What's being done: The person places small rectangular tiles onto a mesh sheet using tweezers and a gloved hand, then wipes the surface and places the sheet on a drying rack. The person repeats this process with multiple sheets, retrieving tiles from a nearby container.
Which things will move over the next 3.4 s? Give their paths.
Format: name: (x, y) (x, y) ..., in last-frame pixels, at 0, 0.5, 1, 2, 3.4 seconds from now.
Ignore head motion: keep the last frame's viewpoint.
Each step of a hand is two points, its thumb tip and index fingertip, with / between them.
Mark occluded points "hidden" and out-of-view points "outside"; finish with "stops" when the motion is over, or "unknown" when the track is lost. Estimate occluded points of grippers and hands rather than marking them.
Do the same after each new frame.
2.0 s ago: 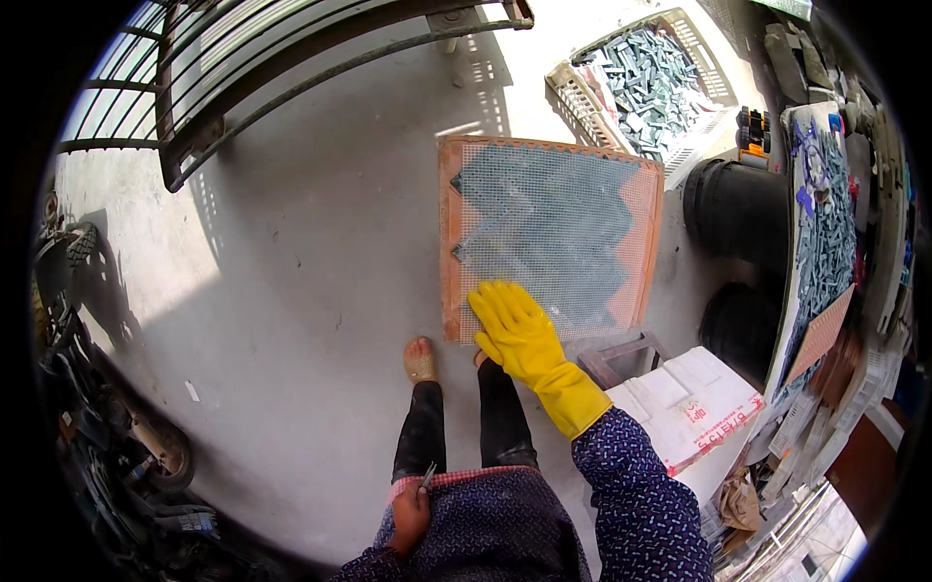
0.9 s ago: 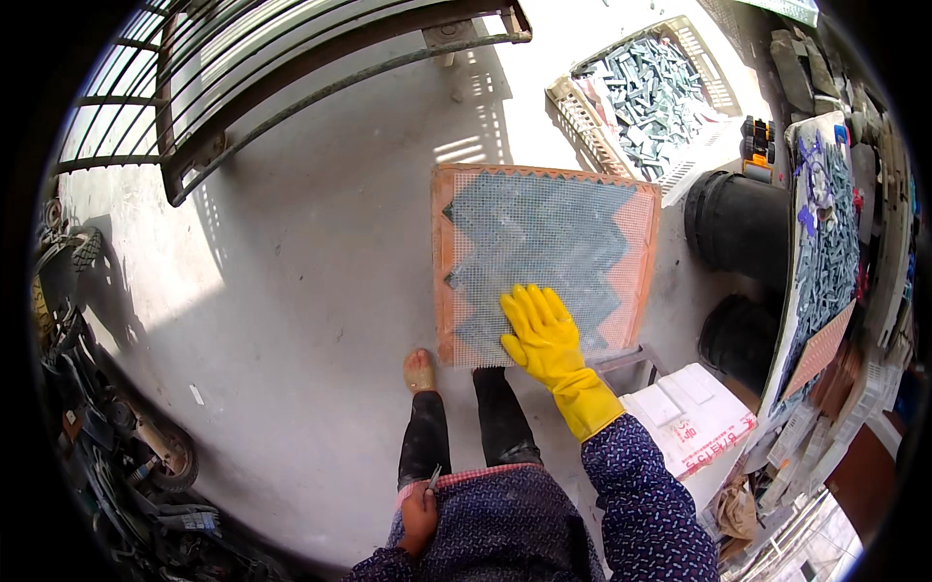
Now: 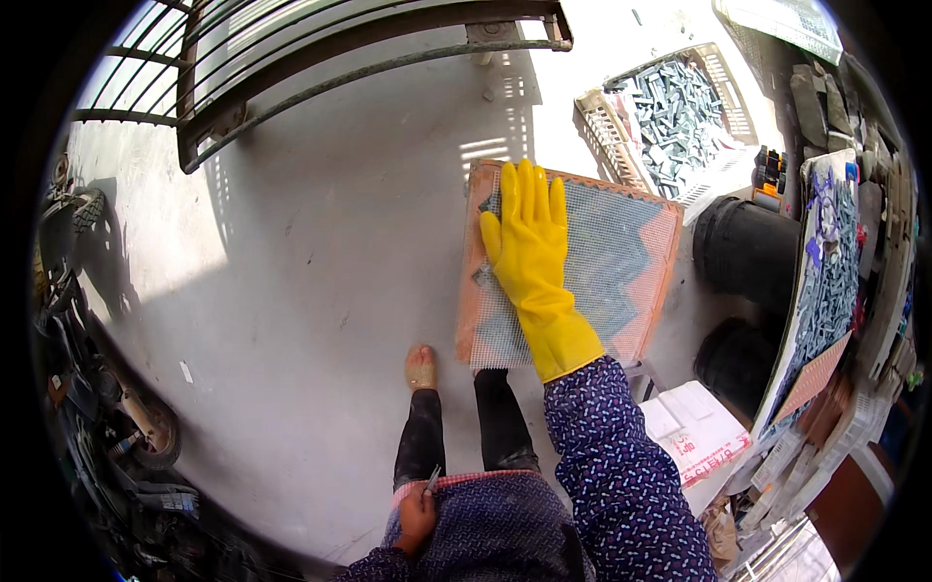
metal tweezers: (431, 482) (425, 477) (423, 474) (400, 469) (788, 296)
left hand: (427, 493)/(429, 486) (422, 489)/(426, 488) (419, 484)/(422, 487) (396, 478)/(397, 474) (783, 304)/(782, 296)
right hand: (492, 222)/(514, 179) (549, 199)/(585, 157) (588, 214)/(623, 175) (478, 312)/(504, 271) (651, 444)/(670, 419)

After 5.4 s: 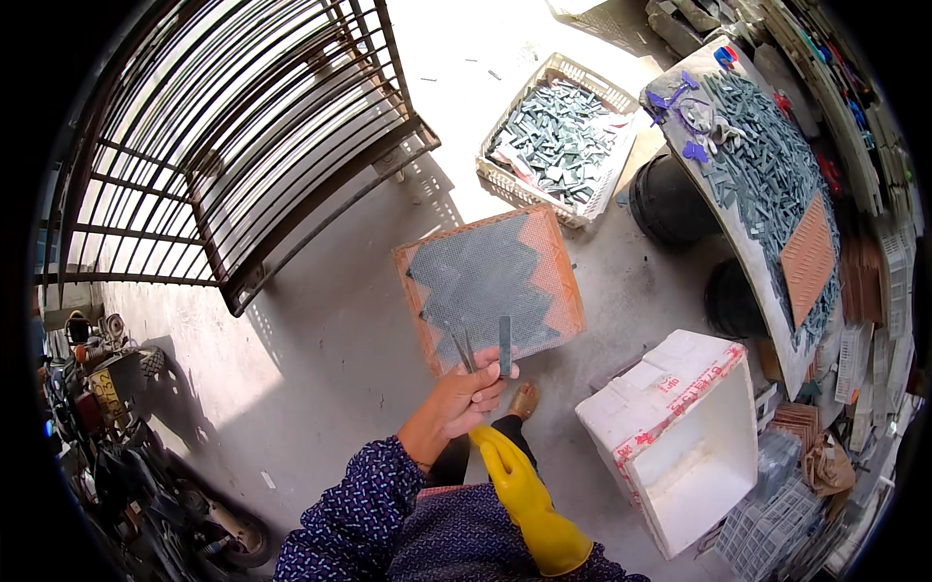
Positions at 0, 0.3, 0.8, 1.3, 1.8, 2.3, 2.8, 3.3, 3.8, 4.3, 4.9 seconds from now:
metal tweezers: (465, 354) (395, 406) (390, 412) (407, 390) (386, 396) (395, 390) (400, 393) (435, 373) (446, 359) (443, 360) (420, 369)
small gray-green rectangular tile: (505, 346) (425, 388) (414, 409) (427, 388) (408, 388) (417, 384) (422, 389) (451, 373) (457, 363) (458, 363) hidden
left hand: (494, 367)/(510, 353) (415, 403)/(417, 399) (407, 417)/(404, 411) (417, 397)/(414, 389) (400, 399)/(397, 393) (408, 393)/(405, 387) (412, 396)/(409, 390) (433, 379)/(434, 368) (441, 368)/(438, 354) (441, 366)/(437, 356) (424, 370)/(420, 365)
right hand: (491, 451)/(487, 435) (491, 453)/(488, 438) (482, 372)/(472, 378) (486, 365)/(477, 374) (468, 373)/(458, 380) (481, 382)/(476, 386) (478, 373)/(472, 375) (485, 355)/(476, 365) (491, 353)/(481, 363) (491, 354)/(483, 362) (490, 375)/(479, 388)

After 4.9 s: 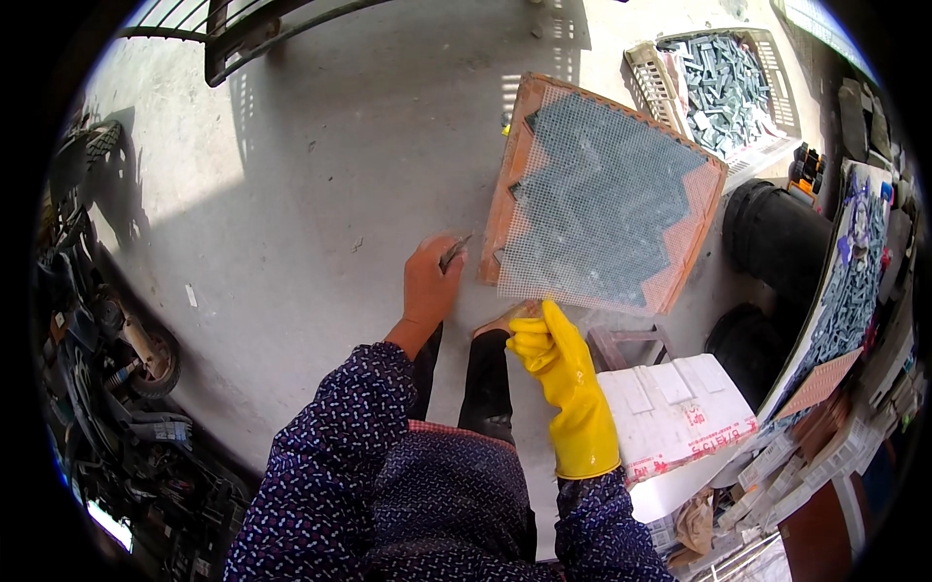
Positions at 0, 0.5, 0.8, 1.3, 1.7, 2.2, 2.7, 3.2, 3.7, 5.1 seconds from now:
metal tweezers: (453, 253) (366, 376) (383, 418) (394, 426) (393, 423) (393, 421) (396, 420) (394, 416) (402, 420) (402, 418)
left hand: (459, 258)/(456, 248) (381, 372)/(382, 375) (395, 415)/(395, 418) (402, 426)/(400, 427) (401, 422)/(398, 425) (401, 420)/(396, 422) (402, 419)/(399, 422) (401, 417)/(397, 419) (408, 421)/(404, 420) (408, 420)/(404, 423)
right hand: (553, 316)/(526, 321) (562, 220)/(602, 196) (427, 265)/(454, 223) (427, 193)/(463, 153) (511, 209)/(550, 186) (511, 202)/(548, 179) (560, 223)/(597, 207) (530, 253)/(568, 220) (511, 235)/(556, 206) (509, 227)/(537, 190)

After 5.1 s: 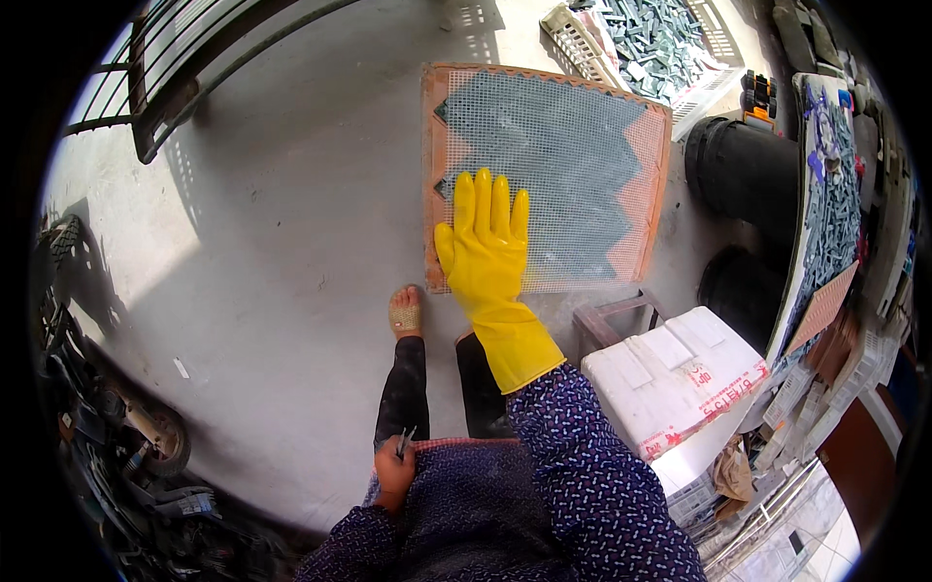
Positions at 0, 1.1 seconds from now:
right hand: (449, 229)/(469, 183) (598, 228)/(634, 195)

